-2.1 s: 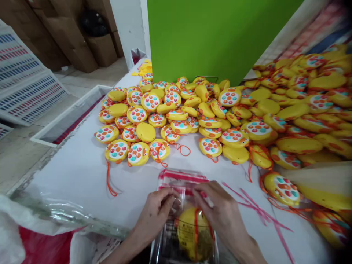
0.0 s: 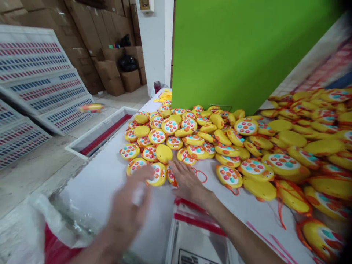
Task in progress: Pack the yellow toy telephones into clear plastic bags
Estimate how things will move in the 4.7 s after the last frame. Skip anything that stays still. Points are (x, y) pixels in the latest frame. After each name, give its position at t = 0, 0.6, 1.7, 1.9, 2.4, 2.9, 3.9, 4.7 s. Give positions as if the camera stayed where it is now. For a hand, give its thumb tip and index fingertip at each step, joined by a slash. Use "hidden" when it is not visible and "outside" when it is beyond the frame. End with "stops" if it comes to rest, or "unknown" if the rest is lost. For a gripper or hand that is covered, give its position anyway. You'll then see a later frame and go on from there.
yellow toy telephone: (172, 175) (222, 196) outside (219, 224) (211, 242) outside outside outside
clear plastic bag: (199, 236) (199, 236) (202, 238) (205, 262) (201, 260) outside outside (204, 263)
left hand: (147, 186)/(147, 179) (200, 240)/(206, 236) (201, 247)/(209, 250) (203, 251)/(208, 246) (175, 224)/(177, 220) (192, 223)/(195, 235) (190, 229)/(193, 238) (189, 228)/(188, 236)
right hand: (177, 188)/(170, 162) (221, 199)/(221, 183) (246, 261)/(225, 236) (234, 238)/(224, 211) (229, 260)/(220, 222) (210, 253)/(207, 262) (229, 243)/(227, 244) unknown

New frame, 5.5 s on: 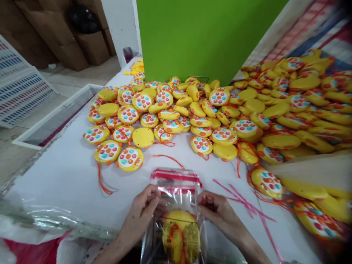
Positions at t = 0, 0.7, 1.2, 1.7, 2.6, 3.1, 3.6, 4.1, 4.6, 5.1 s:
yellow toy telephone: (181, 236) (106, 151) hidden hidden hidden hidden hidden hidden hidden hidden
clear plastic bag: (176, 224) (101, 146) hidden hidden hidden hidden hidden hidden hidden hidden
yellow toy telephone: (130, 158) (130, 158) (131, 154) (157, 168) (194, 180) (198, 190) (189, 186) (186, 188) (176, 216) (169, 215)
clear plastic bag: hidden (176, 207) (176, 207) (176, 207) (176, 207) (176, 207) (177, 213) (173, 209) (174, 208) (167, 214)
left hand: (162, 196)/(162, 199) (70, 153)/(65, 154) (126, 167)/(138, 153) (154, 165)/(155, 157) (177, 197)/(181, 192) (176, 200)/(182, 195) (183, 202)/(192, 192) (154, 183)/(156, 179) (168, 176)/(170, 185) (166, 187)/(173, 195)
right hand: (197, 206)/(200, 210) (237, 216)/(234, 197) unknown

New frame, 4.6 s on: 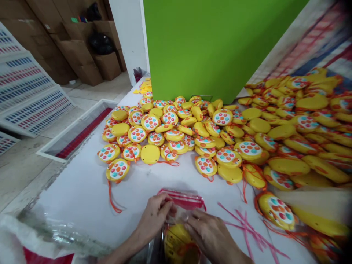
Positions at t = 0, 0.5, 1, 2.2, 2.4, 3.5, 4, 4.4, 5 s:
yellow toy telephone: (180, 243) (174, 242) (180, 243) (182, 244) (183, 244) (79, 100) hidden hidden hidden
clear plastic bag: (179, 233) (172, 240) (177, 236) (179, 236) (180, 235) (80, 101) hidden hidden hidden
yellow toy telephone: (206, 166) (206, 166) (206, 166) (206, 166) (206, 166) (204, 162) (177, 187) (176, 186) (193, 194)
left hand: (173, 199)/(175, 208) (172, 211)/(178, 220) (169, 208)/(173, 212) (168, 207)/(168, 212) (168, 207)/(167, 212) (134, 174)/(134, 166) (170, 191)/(178, 182) (171, 189)/(175, 180) (183, 220)/(186, 220)
right hand: (190, 221)/(188, 231) (175, 207)/(169, 207) (202, 211)/(201, 214) (208, 220)/(206, 217) (197, 216)/(198, 218) (209, 171)/(202, 156) (179, 191)/(178, 181) (177, 189)/(174, 182) (200, 195)/(195, 189)

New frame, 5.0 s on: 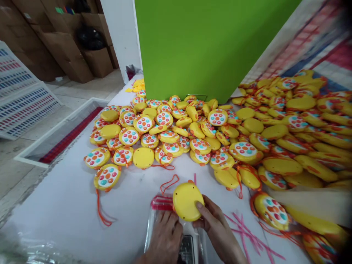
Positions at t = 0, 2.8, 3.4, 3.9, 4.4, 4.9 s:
yellow toy telephone: (188, 201) (186, 223) (185, 220) (184, 220) (184, 221) (184, 222)
thin scraping blade: hidden (241, 226) (191, 221) (193, 218) (192, 220) (192, 222)
left hand: (178, 229)/(182, 229) (182, 228)/(183, 204) (183, 224)/(183, 203) (183, 225)/(184, 203) stops
right hand: (195, 202)/(190, 195) (233, 236)/(232, 224) (195, 219)/(196, 226) (193, 216)/(195, 220) (193, 216)/(196, 222) (192, 218)/(196, 227)

